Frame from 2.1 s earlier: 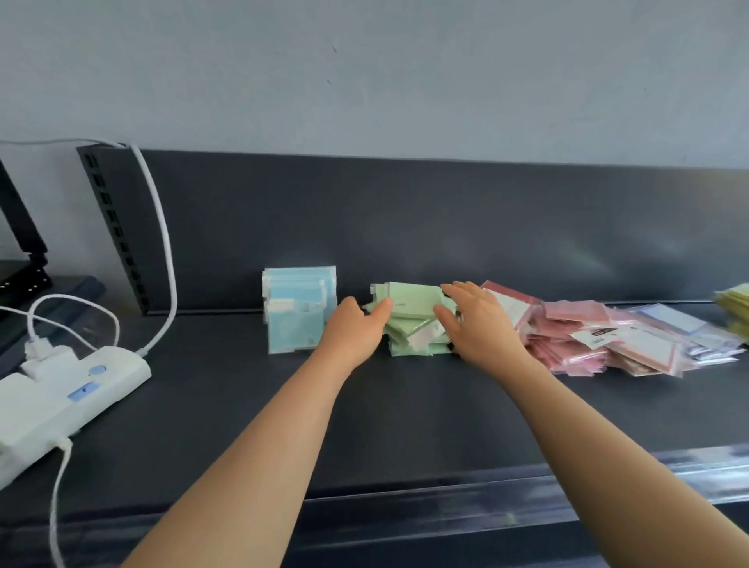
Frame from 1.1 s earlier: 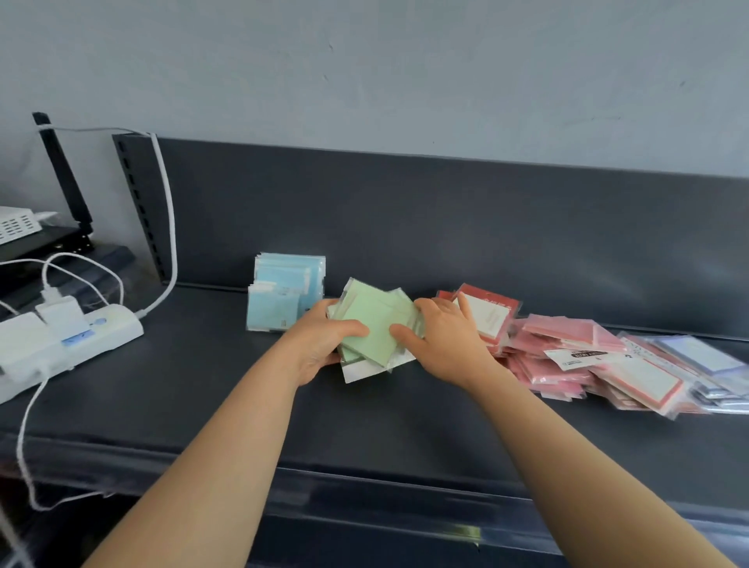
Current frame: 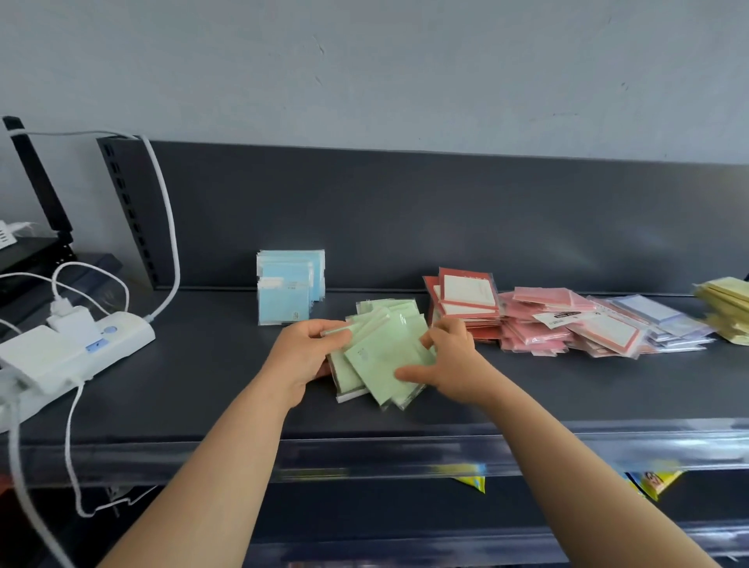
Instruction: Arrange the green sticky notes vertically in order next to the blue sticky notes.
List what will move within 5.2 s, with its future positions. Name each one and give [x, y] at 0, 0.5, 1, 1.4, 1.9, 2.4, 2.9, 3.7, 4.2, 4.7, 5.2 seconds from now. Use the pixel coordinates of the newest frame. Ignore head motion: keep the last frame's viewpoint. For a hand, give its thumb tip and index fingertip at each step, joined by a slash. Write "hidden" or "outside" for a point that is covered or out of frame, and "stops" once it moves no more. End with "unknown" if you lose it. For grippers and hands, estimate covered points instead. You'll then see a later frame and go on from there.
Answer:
stack of wide green sticky notes: [365, 351] [358, 355] [312, 328] [290, 322] [305, 310] [336, 309] [330, 305] [326, 326] [300, 330] [296, 330] [321, 303]
wide green sticky note pack: hidden [400, 353] [400, 353] [384, 351] [364, 293] [348, 301] [362, 286] hidden hidden hidden hidden
square green sticky note pack: hidden hidden hidden hidden [387, 347] [387, 347] [387, 347] [387, 347] [381, 350] [379, 377] [379, 377]
wide green sticky note pack: hidden hidden hidden hidden hidden hidden hidden hidden hidden [386, 333] [367, 308]
wide green sticky note pack: hidden [465, 372] [452, 383] stops
square green sticky note pack: [390, 357] [472, 370] [473, 392] [455, 387] stops
left hand: [349, 335]/[350, 327] [345, 354]/[330, 328] [298, 330]/[289, 316] [271, 321]/[265, 312] [293, 325]/[286, 314] [328, 299]/[350, 289] [322, 310]/[339, 298] [310, 318]/[311, 304] [280, 322]/[280, 312] [277, 322]/[276, 312] [305, 290]/[314, 281]
right hand: [393, 373]/[418, 348] [478, 368]/[484, 356] [425, 353]/[425, 323] [392, 369]/[401, 312] [391, 291]/[391, 298] [371, 300]/[367, 306] [389, 291]/[378, 300] [415, 310]/[405, 288] [390, 365]/[392, 326] [393, 340]/[391, 311] [383, 293]/[376, 285]

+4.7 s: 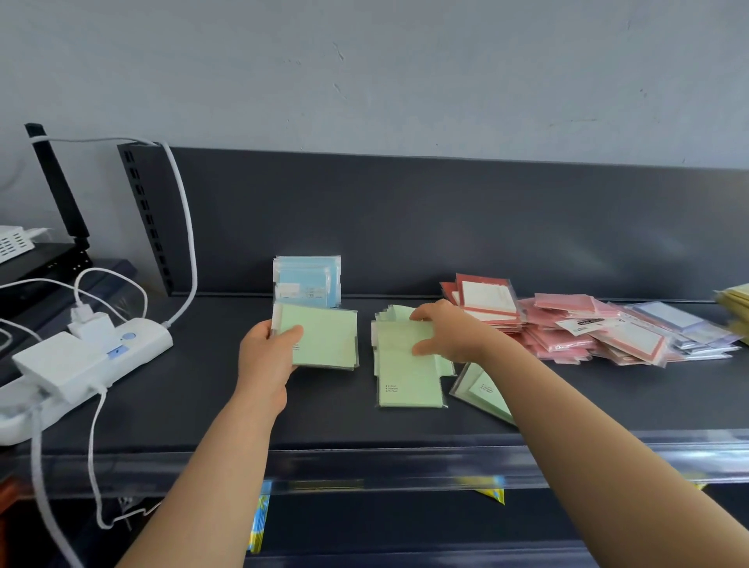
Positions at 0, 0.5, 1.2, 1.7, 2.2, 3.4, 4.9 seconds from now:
stack of wide green sticky notes: [316, 336] [343, 310] [319, 307] [322, 301] [322, 296] [399, 281] [389, 288]
wide green sticky note pack: [406, 340] [389, 315] hidden hidden hidden hidden hidden
small green sticky note bundle: hidden hidden [398, 322] [414, 353] stops
left hand: [297, 329]/[295, 318] [327, 296]/[336, 287] [305, 298]/[296, 283] [308, 293]/[299, 281] [309, 289]/[300, 277] [374, 267]/[380, 259] [369, 290]/[361, 283]
right hand: [414, 347]/[410, 317] [405, 299]/[398, 291] [414, 323]/[403, 299] [421, 314]/[414, 298] [432, 319]/[417, 304] [424, 276]/[417, 256] [421, 286]/[423, 275]

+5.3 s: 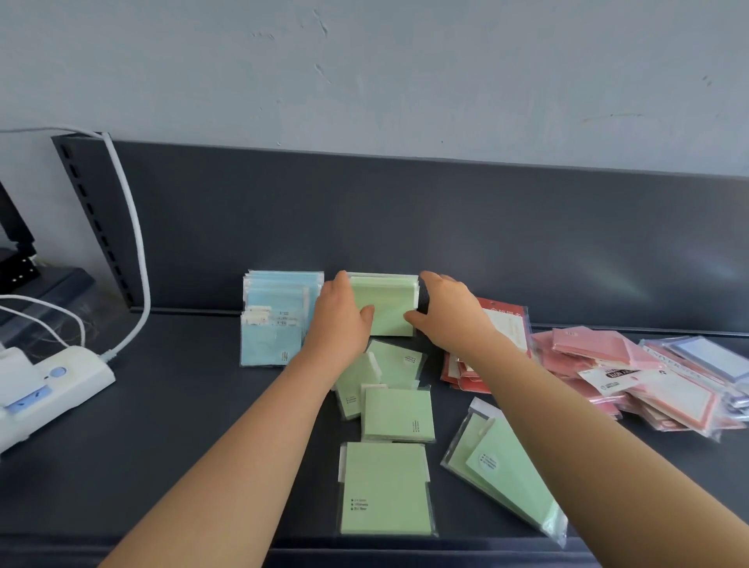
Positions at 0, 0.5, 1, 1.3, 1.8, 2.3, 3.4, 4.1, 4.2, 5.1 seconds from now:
square green sticky note pack: [396, 364] [396, 364] [396, 364] [396, 364] [396, 364] [396, 364] [390, 365] [385, 347] [392, 352] [379, 415]
wide green sticky note pack: [477, 453] [477, 453] [511, 455] [468, 415] [394, 316] [379, 313] stops
square green sticky note pack: [510, 468] [510, 468] [558, 468] [548, 469] [511, 478] [511, 478] [511, 478] [511, 478] [511, 478] [485, 454]
left hand: [371, 300]/[349, 274] [469, 436]/[463, 425] [487, 455]/[480, 451] [430, 412]/[445, 400] [355, 329]/[353, 313] [339, 315]/[344, 310] [358, 381]/[338, 345] [368, 346]/[364, 328] [369, 351]/[372, 339] [367, 427]/[363, 394]
right hand: [409, 311]/[421, 291] [498, 489]/[498, 411] [564, 514]/[559, 438] [556, 516]/[555, 431] [442, 329]/[436, 313] [430, 310]/[418, 297] [392, 376]/[398, 349] [404, 340]/[394, 327] [421, 345]/[413, 329] [488, 436]/[480, 384]

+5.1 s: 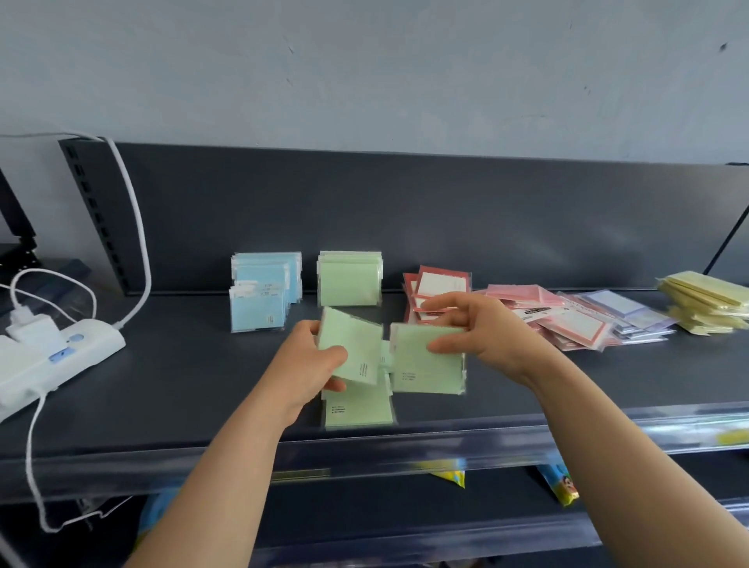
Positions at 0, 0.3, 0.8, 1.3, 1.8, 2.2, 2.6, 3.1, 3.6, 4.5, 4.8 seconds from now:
square green sticky note pack: [358, 404] [358, 404] [359, 399] [346, 367] [253, 338] [256, 330] [338, 313] [349, 294] [350, 291] [344, 287] [344, 287]
small green sticky note bundle: [367, 352] [367, 352] [367, 352] [365, 350] [364, 348] [370, 385] stops
small green sticky note pack: [324, 347] [324, 347] [324, 347] [324, 347] [324, 347] [324, 347] [324, 347] [324, 347] [324, 347] [321, 349] [338, 322]
square green sticky note pack: [350, 345] [340, 339] [262, 343] [281, 349] hidden hidden hidden hidden hidden hidden hidden
square green sticky note pack: [427, 358] [381, 349] [275, 344] [292, 358] hidden hidden hidden hidden hidden hidden hidden
left hand: [341, 352]/[337, 331] [334, 324]/[342, 326] [246, 331]/[236, 324] [272, 337]/[263, 330] [235, 324]/[212, 316] [237, 316]/[218, 308] [327, 294]/[320, 286] [335, 299]/[331, 297] [337, 299]/[331, 297] [319, 357]/[308, 339] [325, 315]/[311, 290]
right hand: [429, 346]/[423, 312] [371, 335]/[377, 315] [364, 409]/[362, 366] [356, 363]/[349, 324] [375, 340]/[370, 317] [359, 371]/[357, 348] [350, 314]/[348, 293] [367, 304]/[371, 292] [364, 306]/[375, 281] [332, 360]/[331, 350] [347, 328]/[352, 314]

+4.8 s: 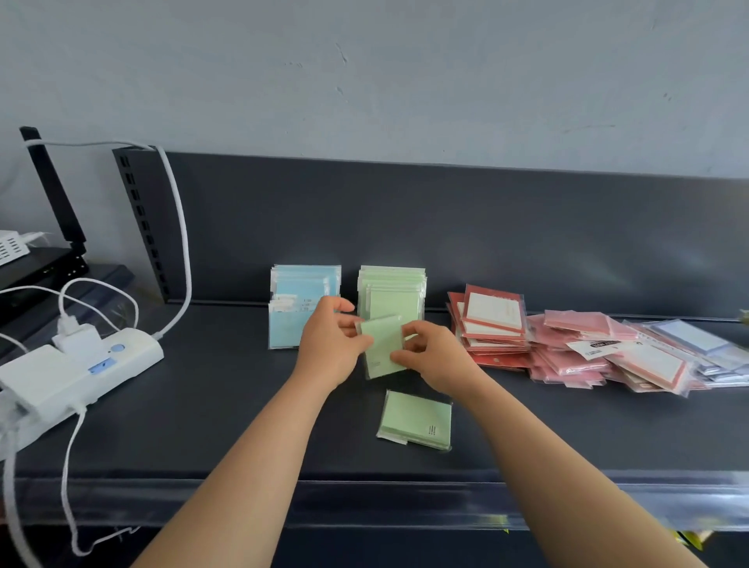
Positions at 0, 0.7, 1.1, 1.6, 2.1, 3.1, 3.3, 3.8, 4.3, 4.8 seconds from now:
small green sticky note bundle: [415, 420] [415, 420] [415, 420] [419, 416] [408, 367] [390, 340] [390, 345] [392, 344] [392, 334] [391, 330]
small green sticky note pack: [383, 345] [391, 322] [393, 326] [396, 352] hidden hidden hidden hidden hidden hidden
left hand: [369, 338]/[355, 310] [377, 330]/[371, 300] [379, 332]/[364, 302] [408, 438]/[398, 387] [388, 357]/[381, 323] [387, 355]/[373, 327] [389, 358]/[376, 320] [374, 348]/[359, 340] [371, 338]/[363, 326] [376, 338]/[367, 333]
right hand: [391, 352]/[396, 337] [403, 331]/[414, 313] [415, 342]/[422, 321] [432, 436]/[427, 405] [416, 381]/[417, 369] [409, 356]/[407, 323] [415, 359]/[403, 330] [410, 356]/[419, 321] [416, 337]/[420, 312] [407, 341]/[416, 320]

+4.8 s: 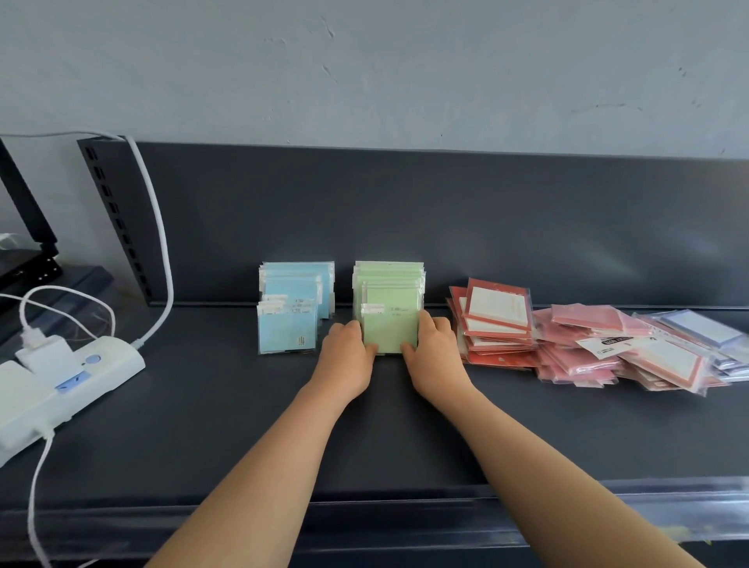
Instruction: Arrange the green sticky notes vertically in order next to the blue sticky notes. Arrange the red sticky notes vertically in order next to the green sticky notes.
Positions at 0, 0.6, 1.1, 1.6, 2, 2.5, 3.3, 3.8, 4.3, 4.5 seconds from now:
stack of red sticky note packs: [497, 307] [497, 307] [497, 307] [505, 303] [525, 304] [538, 307] [502, 319] [514, 322] [477, 342] [475, 344]
pile of pink sticky note packs: [580, 344] [580, 344] [591, 336] [609, 337] [629, 337] [671, 334] [650, 334] stops
left hand: [373, 339]/[363, 333] [388, 313]/[374, 294] [508, 311]/[473, 294] [523, 311]/[487, 283] [545, 312]/[505, 283] [532, 307]/[510, 314] [492, 331]/[485, 323] [505, 341]/[493, 311] [474, 344]/[481, 326] [474, 347]/[476, 328]
right hand: [407, 341]/[415, 318] [434, 329]/[436, 303] [528, 356]/[545, 322] [553, 350]/[547, 325] [576, 351]/[565, 326] [577, 321]/[569, 311] [580, 324]/[549, 310] [549, 330]/[556, 297] [563, 321]/[583, 330] [534, 334]/[542, 320]

